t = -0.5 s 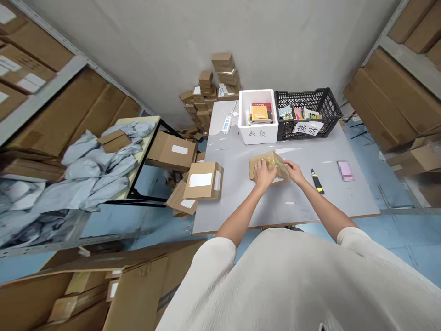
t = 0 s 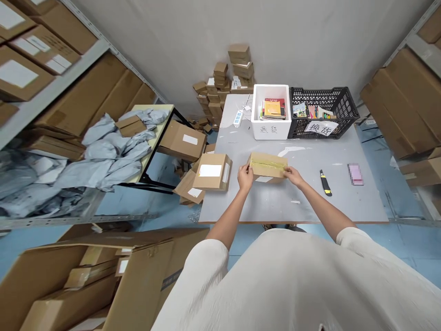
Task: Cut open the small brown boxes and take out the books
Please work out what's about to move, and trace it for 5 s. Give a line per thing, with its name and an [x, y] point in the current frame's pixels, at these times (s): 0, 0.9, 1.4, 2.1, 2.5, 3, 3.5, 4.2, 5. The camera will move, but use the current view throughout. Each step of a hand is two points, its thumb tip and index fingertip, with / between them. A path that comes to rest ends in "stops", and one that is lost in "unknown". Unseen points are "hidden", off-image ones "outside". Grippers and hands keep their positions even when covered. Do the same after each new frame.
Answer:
small taped brown box: [267, 167] [284, 170] [283, 171] [285, 170] stops
black and yellow utility knife: [325, 183] [323, 177] [324, 181] [298, 163] [283, 169] [283, 170] [280, 170] [286, 169] [317, 169]
left hand: [250, 167]/[251, 163] [265, 174]/[266, 170] [265, 174]/[265, 170] [271, 178]/[274, 172] [272, 181]/[274, 174] [272, 181]/[274, 174] [272, 180]/[274, 174] [272, 180]/[274, 173] [271, 179]/[274, 170]
right hand: [284, 173]/[283, 170] [318, 179]/[319, 176] [321, 188]/[325, 181] [299, 168]/[296, 165] [284, 173]/[281, 170] [283, 173]/[281, 171] [283, 173]/[282, 172] [289, 171]/[288, 172] [320, 171]/[316, 171]

